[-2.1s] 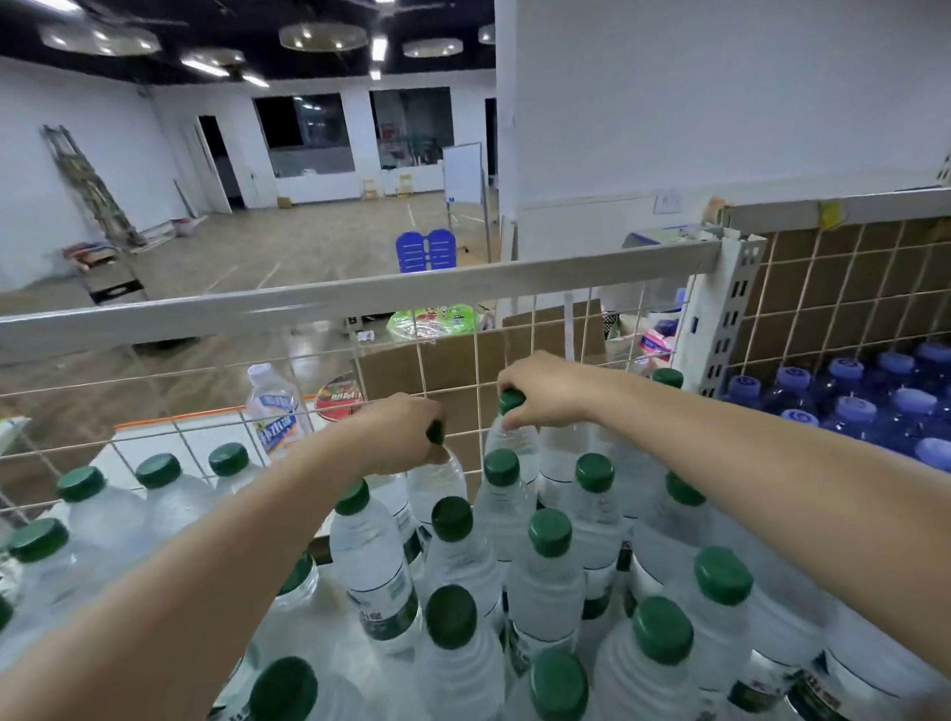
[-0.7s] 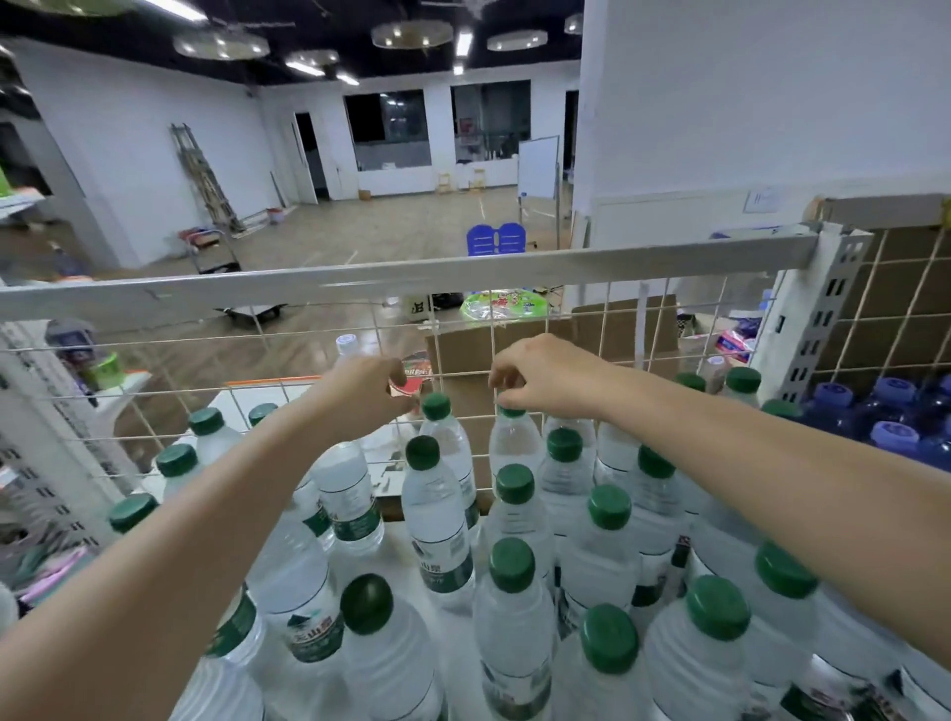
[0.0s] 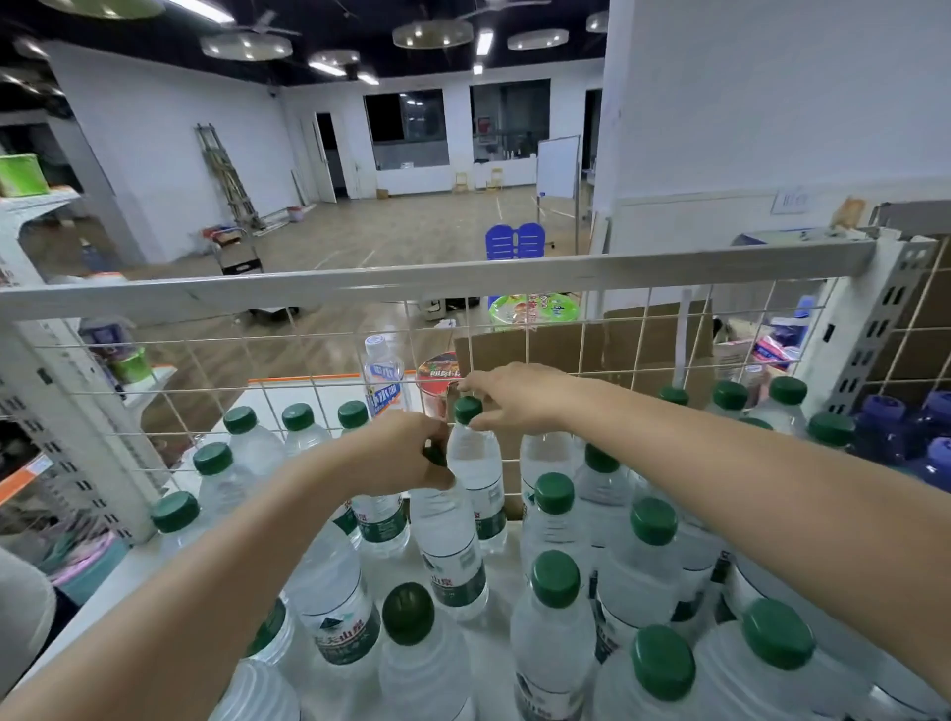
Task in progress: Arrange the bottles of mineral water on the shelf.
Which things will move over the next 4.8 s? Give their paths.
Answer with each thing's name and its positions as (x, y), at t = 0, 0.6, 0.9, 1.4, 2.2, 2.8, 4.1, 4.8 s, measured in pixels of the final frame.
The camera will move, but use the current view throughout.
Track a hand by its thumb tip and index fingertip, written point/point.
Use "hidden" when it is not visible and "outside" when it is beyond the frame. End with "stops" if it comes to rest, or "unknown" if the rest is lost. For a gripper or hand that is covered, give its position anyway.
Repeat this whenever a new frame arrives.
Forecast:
green-capped water bottle: (477, 473) (495, 477) (492, 477) (546, 436) (546, 436) (546, 436) (546, 436) hidden
green-capped water bottle: (447, 535) (439, 484) (441, 479) (499, 451) (499, 451) (499, 451) (499, 451) hidden
green-capped water bottle: hidden hidden hidden hidden (765, 485) (786, 487) (724, 545) (714, 544)
left hand: (456, 477)/(442, 464) (437, 432)/(429, 425) (431, 429)/(438, 397) (483, 372)/(471, 360) (777, 464)/(742, 423) (793, 469)/(772, 442) (731, 503)/(712, 478) (665, 488)/(649, 455)
right hand: (471, 421)/(462, 386) (478, 422)/(489, 406) (476, 423)/(480, 407) (548, 392)/(535, 384) (832, 433)/(823, 417) (820, 455)/(840, 436) (790, 531)/(791, 499) (761, 510)/(765, 481)

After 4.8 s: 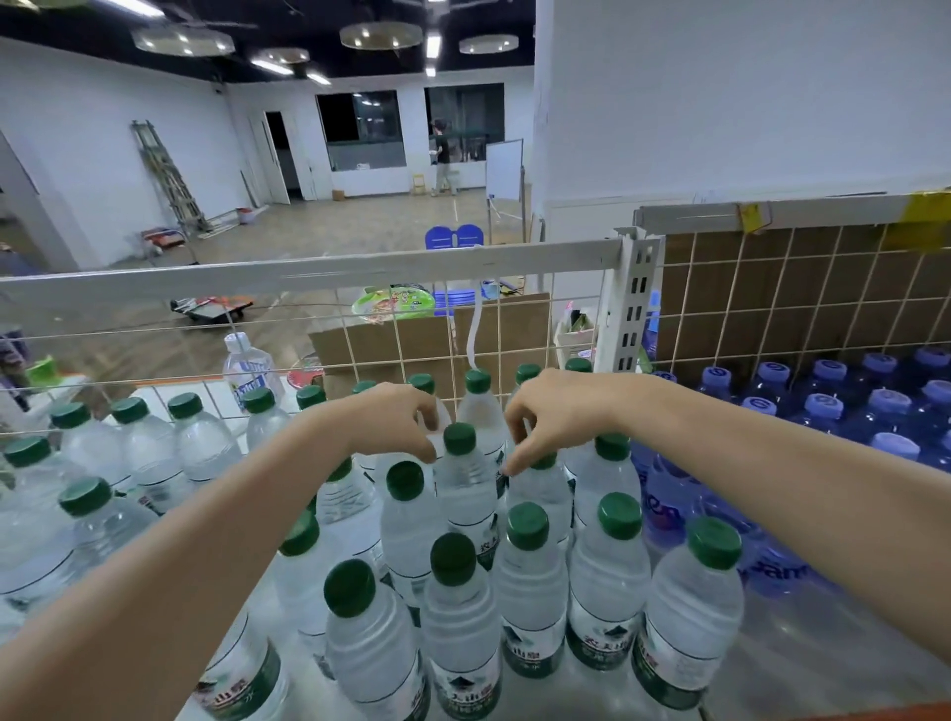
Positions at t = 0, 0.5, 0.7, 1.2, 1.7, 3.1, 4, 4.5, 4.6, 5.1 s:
green-capped water bottle: (467, 498) (472, 486) (478, 472) (478, 472) (480, 483) (480, 483) hidden hidden hidden hidden
green-capped water bottle: hidden hidden hidden hidden (586, 442) (488, 314) (327, 423) (344, 451) stops
green-capped water bottle: hidden (408, 454) (414, 455) (422, 461) (422, 469) (371, 347) (259, 464) (287, 499) stops
left hand: (441, 454)/(442, 428) (423, 448)/(412, 433) (424, 437)/(415, 424) (437, 436)/(424, 421) (428, 438)/(418, 424) (370, 197)/(344, 215) (301, 397)/(283, 393) (313, 446)/(307, 423) (310, 463)/(314, 416) (320, 437)/(311, 384)
right hand: (500, 466)/(521, 444) (451, 443)/(467, 427) (458, 430)/(475, 416) (459, 430)/(470, 410) (544, 390)/(553, 384) (436, 175)/(484, 194) (305, 368)/(337, 361) (330, 442)/(358, 423) (331, 440)/(358, 424) (364, 406)/(380, 395)

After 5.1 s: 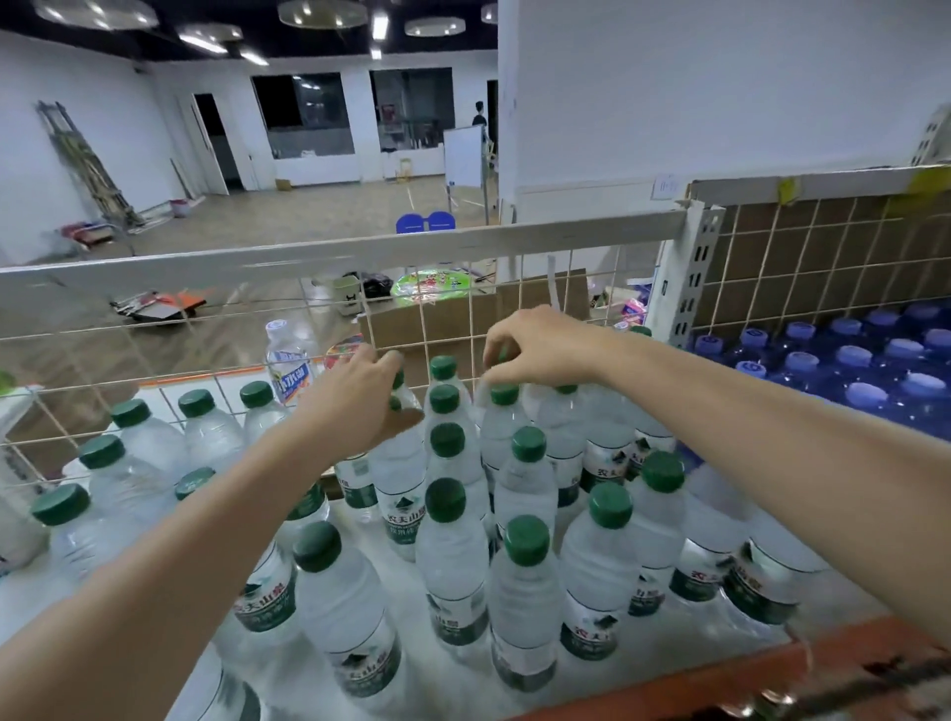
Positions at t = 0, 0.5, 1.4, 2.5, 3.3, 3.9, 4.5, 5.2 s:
green-capped water bottle: (773, 572) (773, 572) (774, 510) (696, 458) (698, 470) stops
green-capped water bottle: (707, 543) (707, 543) (694, 495) (645, 474) (640, 486) stops
green-capped water bottle: (654, 538) (654, 538) (654, 538) (654, 538) (654, 538) (608, 487) (580, 464) (582, 456)
left hand: (429, 411)/(404, 361) (633, 420)/(609, 407) (745, 450)/(713, 436) (678, 424)/(653, 409) (566, 448)/(531, 432) (557, 447)/(525, 435) (553, 453)/(520, 433) (477, 420)/(457, 408)
right hand: (479, 376)/(484, 367) (658, 397)/(667, 398) (799, 459)/(813, 422) (692, 414)/(703, 393) (645, 478)/(644, 452) (602, 442)/(624, 422) (571, 431)/(595, 415) (570, 440)/(583, 408)

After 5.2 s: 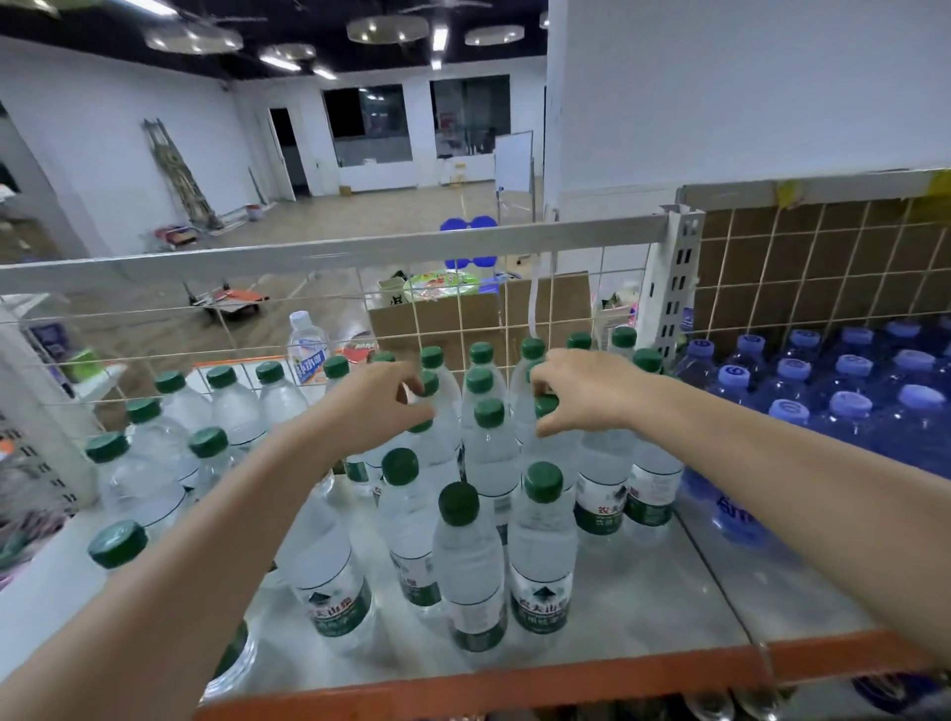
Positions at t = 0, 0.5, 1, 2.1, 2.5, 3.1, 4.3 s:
green-capped water bottle: (548, 446) (552, 488) (552, 488) (552, 488) (552, 488) (552, 488) hidden
green-capped water bottle: (542, 551) (542, 551) (542, 555) (498, 411) (426, 357) (435, 453) (400, 443)
green-capped water bottle: (431, 453) (435, 458) (428, 467) (373, 480) (351, 490) (372, 493) (357, 496)
left hand: (438, 401)/(425, 391) (438, 432)/(422, 423) (433, 431)/(420, 414) (392, 423)/(391, 411) (366, 436)/(355, 427) (389, 433)/(366, 429) (367, 416)/(350, 408)
right hand: (527, 426)/(543, 399) (496, 485)/(526, 457) (522, 512)/(539, 477) (457, 325)/(474, 328) (389, 272)/(414, 277) (413, 435)/(422, 408) (399, 431)/(428, 429)

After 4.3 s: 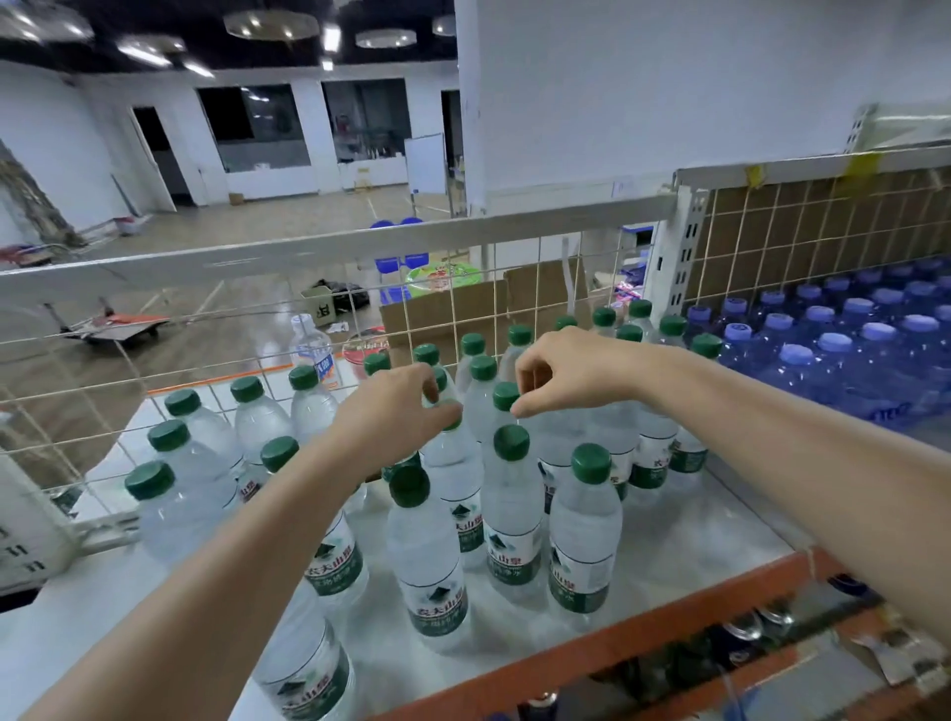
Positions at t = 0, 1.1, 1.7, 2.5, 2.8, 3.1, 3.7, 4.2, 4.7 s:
green-capped water bottle: (426, 556) (426, 556) (426, 556) (425, 559) (428, 541) (402, 504) (393, 497) (387, 506) (387, 506)
green-capped water bottle: (324, 535) (318, 526) (322, 488) (375, 443) (361, 430) (361, 430) (361, 430) hidden hidden
green-capped water bottle: (300, 654) (300, 654) (300, 654) (300, 654) (300, 654) (300, 654) (300, 654) (300, 654) (325, 592)
green-capped water bottle: hidden (208, 556) (208, 556) (208, 556) (208, 556) (208, 556) (188, 537) (207, 539) (272, 473)
left hand: (463, 399)/(437, 395) (318, 459)/(281, 446) (334, 440)/(317, 429) (382, 398)/(372, 392) (369, 396)/(353, 382) (296, 399)/(282, 396) (197, 476)/(161, 481) (230, 472)/(198, 468) (289, 428)/(272, 426)
right hand: (504, 407)/(525, 403) (376, 400)/(378, 380) (332, 406)/(330, 406) (393, 507)/(411, 470) (405, 482)/(416, 452) (390, 454)/(407, 427) (371, 446)/(396, 430) (223, 539)/(258, 497) (254, 543)/(277, 507)

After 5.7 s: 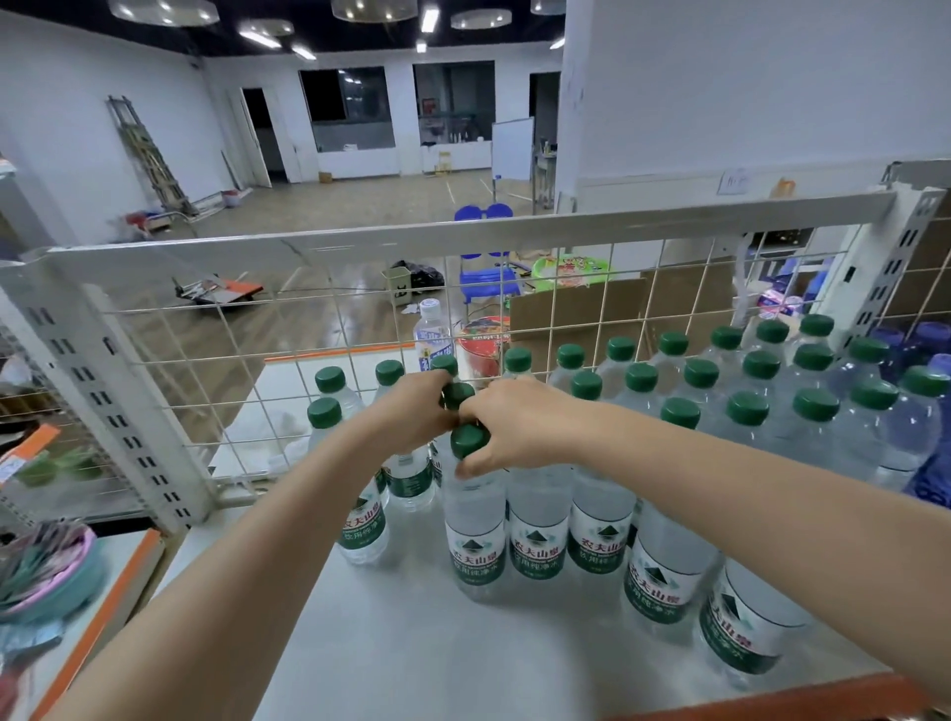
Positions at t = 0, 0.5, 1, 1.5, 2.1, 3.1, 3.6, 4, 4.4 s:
green-capped water bottle: (753, 612) (753, 612) (753, 612) (753, 612) (753, 612) (778, 581) (911, 524) (940, 510) (944, 502)
green-capped water bottle: (669, 557) (669, 557) (669, 557) (672, 538) (685, 538) (683, 544) (791, 523) (860, 511) (865, 508)
green-capped water bottle: (357, 502) (346, 493) (352, 512) (476, 573) (679, 564) (670, 560) stops
left hand: (462, 413)/(450, 401) (353, 410)/(333, 383) (346, 433)/(326, 435) (464, 467)/(443, 473) (657, 477)/(637, 476) (751, 481)/(725, 468) (878, 460)/(825, 451) (942, 446)/(897, 439) (946, 429)/(899, 427)
right hand: (450, 464)/(473, 435) (476, 401)/(489, 399) (599, 429)/(621, 418) (682, 490)/(714, 461) (706, 487)/(739, 455) (814, 519)/(839, 491) (942, 464)/outside outside outside

